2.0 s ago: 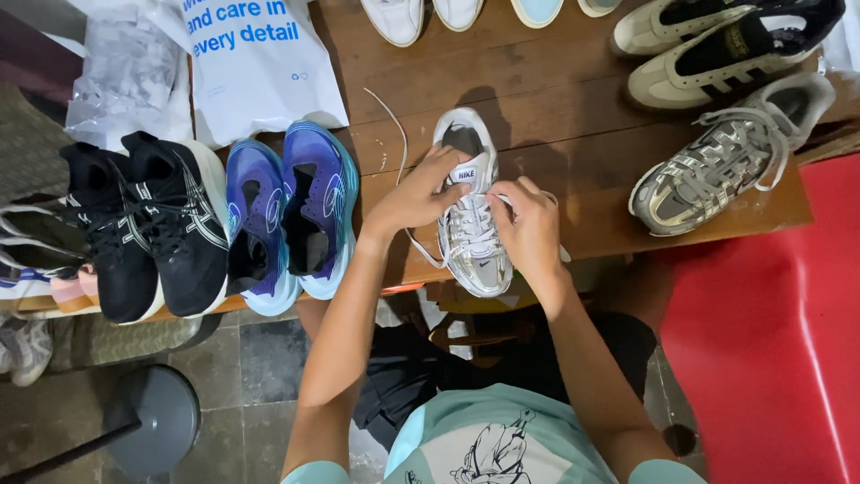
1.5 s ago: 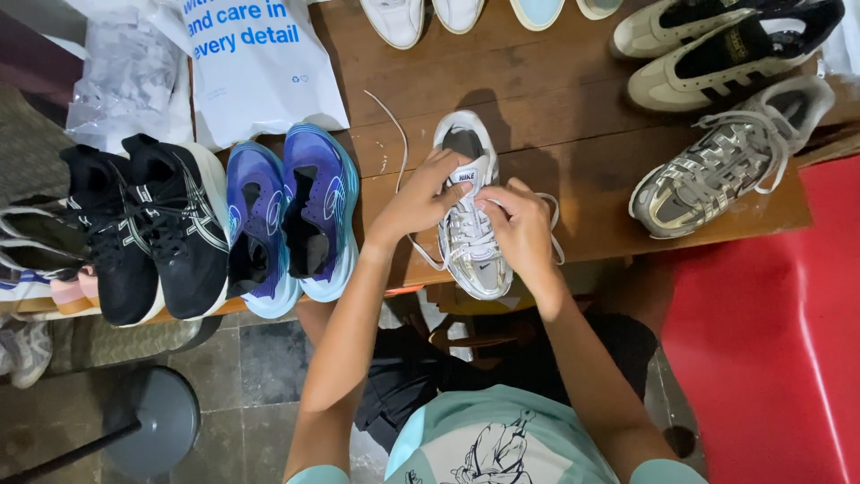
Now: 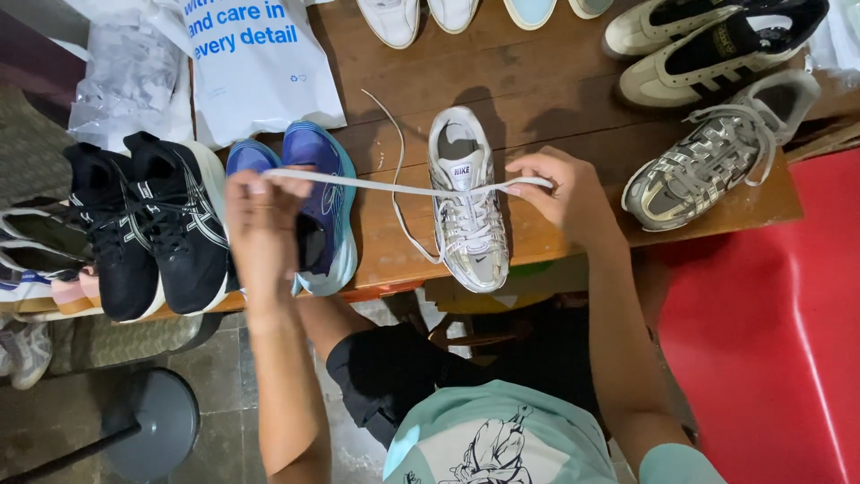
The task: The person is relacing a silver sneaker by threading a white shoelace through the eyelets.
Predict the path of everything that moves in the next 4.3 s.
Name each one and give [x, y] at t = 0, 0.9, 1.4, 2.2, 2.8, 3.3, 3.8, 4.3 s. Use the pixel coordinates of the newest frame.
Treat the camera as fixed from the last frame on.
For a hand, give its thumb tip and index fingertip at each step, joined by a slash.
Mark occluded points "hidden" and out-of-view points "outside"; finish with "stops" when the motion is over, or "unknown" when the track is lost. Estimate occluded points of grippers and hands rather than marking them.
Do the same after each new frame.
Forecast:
white shoelace: [437, 194] [389, 211] [396, 205] [398, 208] [394, 198] [394, 194] [393, 198] [396, 203]
left hand: [256, 184]/[264, 189] [66, 231]/[74, 242] [239, 234]/[229, 221] [262, 215]/[263, 220] [201, 204]/[200, 213] [167, 194]/[178, 208] [190, 195]/[199, 204] [221, 191]/[229, 200]
right hand: [511, 191]/[509, 175] [492, 182]/[483, 181] [489, 192]/[487, 181] [482, 201]/[482, 187] [486, 191]/[473, 186] [500, 185]/[491, 179] [486, 192]/[483, 193] [492, 189]/[488, 187]

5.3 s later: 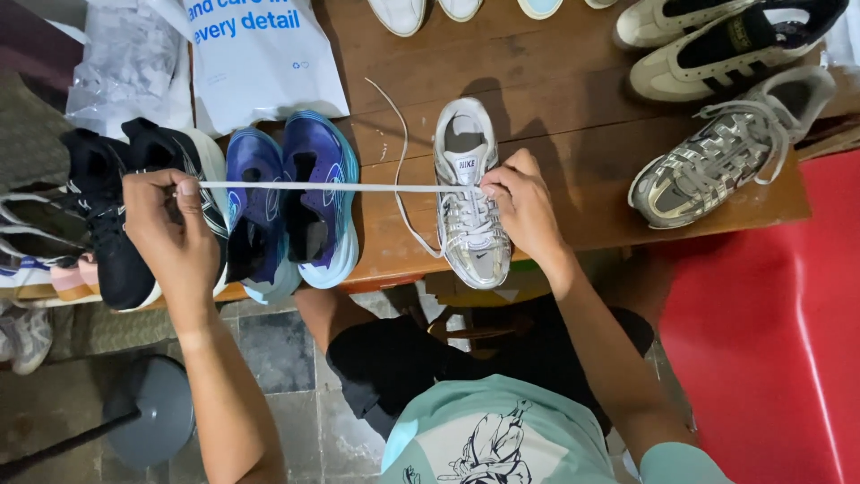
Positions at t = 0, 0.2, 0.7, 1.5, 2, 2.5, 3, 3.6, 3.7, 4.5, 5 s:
white shoelace: [396, 188] [396, 187] [395, 189] [409, 204] [468, 193] [470, 202] [473, 201] [464, 201] [464, 200] [461, 197] [448, 188]
left hand: [179, 181]/[188, 191] [176, 181]/[187, 190] [177, 180]/[185, 188] [345, 203]/[347, 197] [462, 196]/[464, 185] [460, 196]/[457, 189] [461, 210]/[463, 205] [450, 198]/[445, 195] [446, 195]/[443, 195] [451, 189]/[446, 189] [424, 187]/[428, 186]
right hand: [491, 187]/[485, 190] [490, 185]/[484, 184] [472, 172]/[463, 144] [486, 193]/[486, 192] [482, 196]/[482, 186] [485, 189]/[481, 191] [499, 201]/[493, 202] [493, 162]/[479, 141] [484, 157]/[472, 137] [472, 157]/[472, 159] [475, 162]/[471, 152]

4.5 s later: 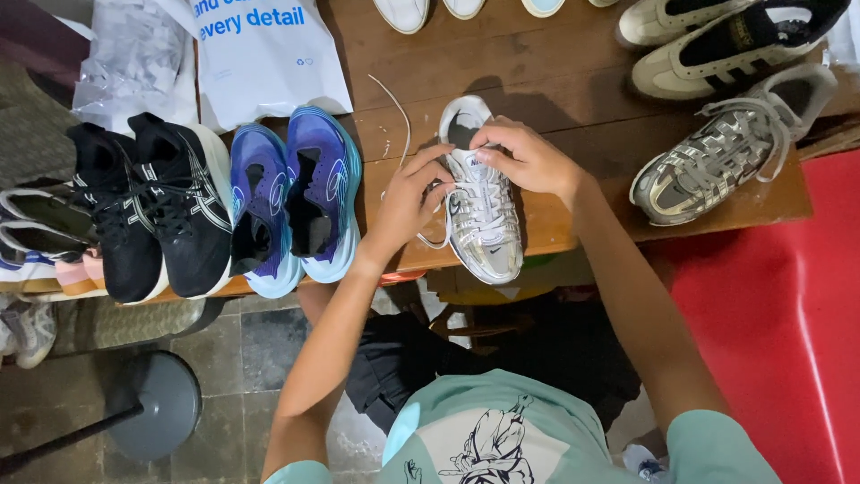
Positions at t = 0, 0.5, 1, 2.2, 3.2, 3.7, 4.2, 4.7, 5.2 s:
white shoelace: [464, 192] [450, 184] [445, 180] [473, 187] [539, 157] [540, 160] [537, 154] [543, 156] [544, 156]
left hand: [454, 184]/[449, 185] [427, 182]/[431, 182] [409, 203]/[408, 161] [436, 173]/[461, 135] [453, 189]/[486, 177] [447, 190]/[488, 185] [462, 188]/[477, 187] [465, 189]/[479, 187] [472, 195]/[474, 192]
right hand: [475, 153]/[475, 155] [478, 157]/[474, 148] [478, 156]/[469, 142] [480, 161]/[470, 162] [841, 42]/[793, 38] [838, 53]/[804, 38] [809, 28]/[792, 12] [850, 32]/[824, 20] [816, 36]/[799, 23]

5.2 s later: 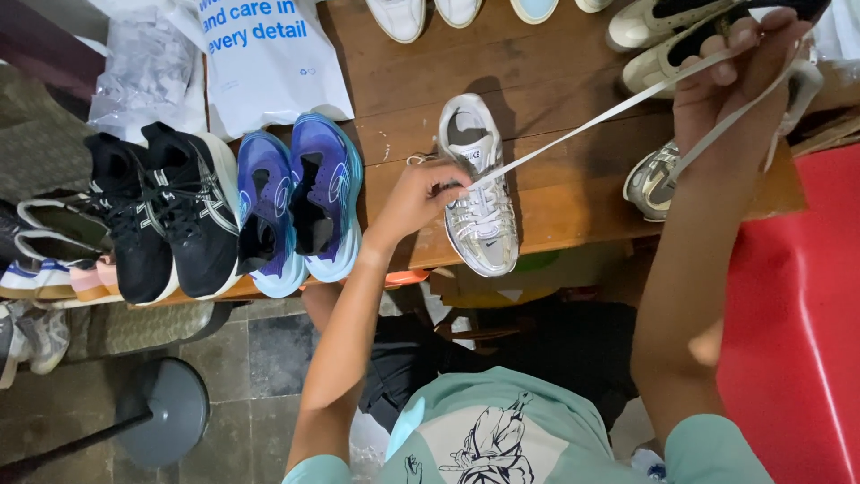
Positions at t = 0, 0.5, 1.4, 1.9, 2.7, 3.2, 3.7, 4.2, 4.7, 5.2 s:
white shoelace: [537, 152] [530, 153] [473, 185] [475, 180] [468, 193] [460, 189] [460, 192] [464, 193] stops
left hand: [469, 192]/[471, 190] [480, 190]/[488, 193] [416, 205]/[417, 212] [361, 212]/[366, 208] [386, 187]/[391, 173] [462, 198]/[463, 177] [464, 191]/[464, 191] stops
right hand: [792, 30]/[775, 18] [623, 116]/[618, 107] [541, 172]/[540, 183] [603, 149]/[605, 166] [538, 186]/[540, 188] [473, 187]/[467, 183] [468, 154]/[457, 144] [468, 154]/[457, 138] [487, 193]/[486, 191] [481, 190]/[486, 189]

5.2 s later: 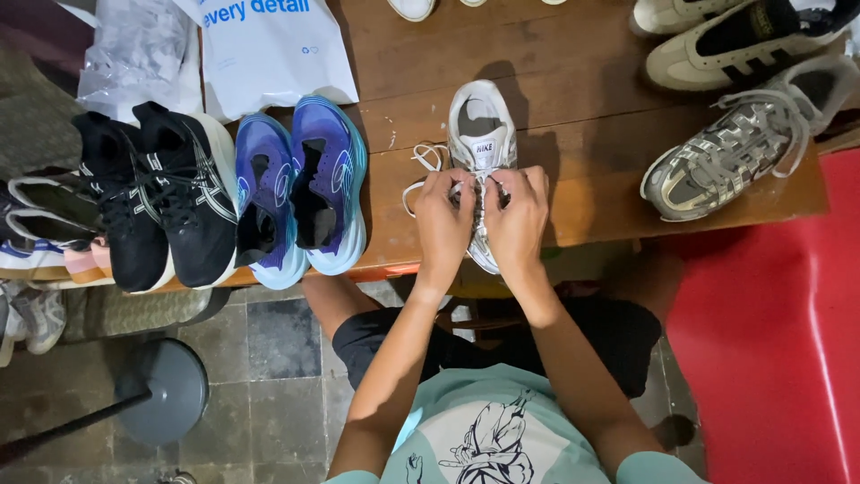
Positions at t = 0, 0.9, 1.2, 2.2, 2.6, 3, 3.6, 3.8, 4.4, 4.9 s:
white shoelace: [478, 186] [481, 185] [482, 184] [500, 167] [522, 161] [537, 154] [528, 169] [517, 171] [511, 172] [509, 170]
left hand: [469, 180]/[469, 181] [475, 178]/[478, 178] [476, 176]/[480, 177] [430, 190]/[440, 182] [424, 195]/[434, 178] [442, 187]/[458, 164] [486, 149]/[495, 133] [498, 145]/[492, 147] [503, 148]/[504, 148] [512, 146]/[513, 146]
right hand: [491, 182]/[496, 181] [497, 178]/[497, 180] [501, 178]/[497, 176] [612, 132]/[623, 128] [749, 88]/[759, 83] [851, 61]/[843, 60] [634, 121]/[648, 96] [513, 182]/[514, 163] [523, 176]/[524, 162] [520, 166]/[525, 169]

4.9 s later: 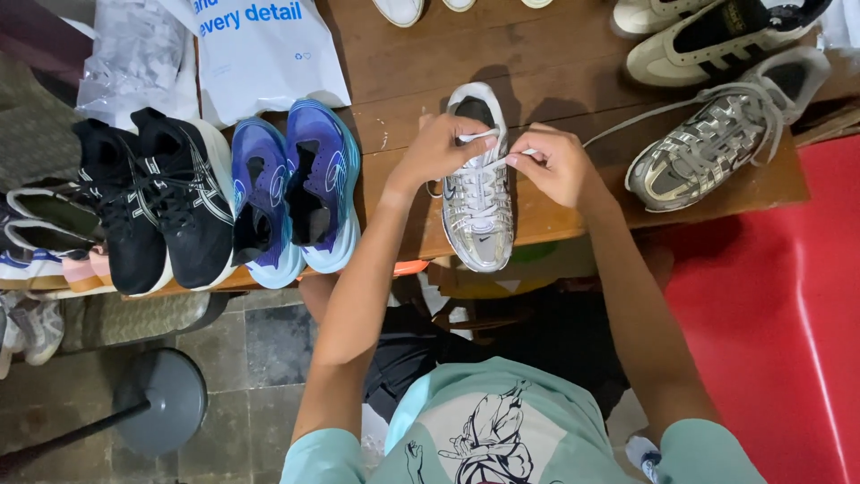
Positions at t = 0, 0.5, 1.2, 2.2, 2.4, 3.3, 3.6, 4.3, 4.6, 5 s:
white shoelace: [497, 164] [493, 166] [490, 167] [505, 172] [509, 168] [502, 177] [489, 189] [494, 179] stops
left hand: [498, 139]/[500, 141] [448, 166]/[454, 154] [439, 177]/[441, 174] [472, 170]/[459, 199] [494, 170]/[491, 197] [412, 222]/[418, 225] [420, 205]/[419, 211] [479, 163]/[481, 159] stops
right hand: [508, 160]/[512, 163] [515, 164]/[514, 167] [523, 162]/[523, 159] [584, 121]/[575, 112] [556, 119]/[552, 107] [630, 118]/[617, 94] [550, 144]/[561, 142] [504, 154]/[512, 153] [494, 160]/[505, 155] [494, 167]/[500, 161]

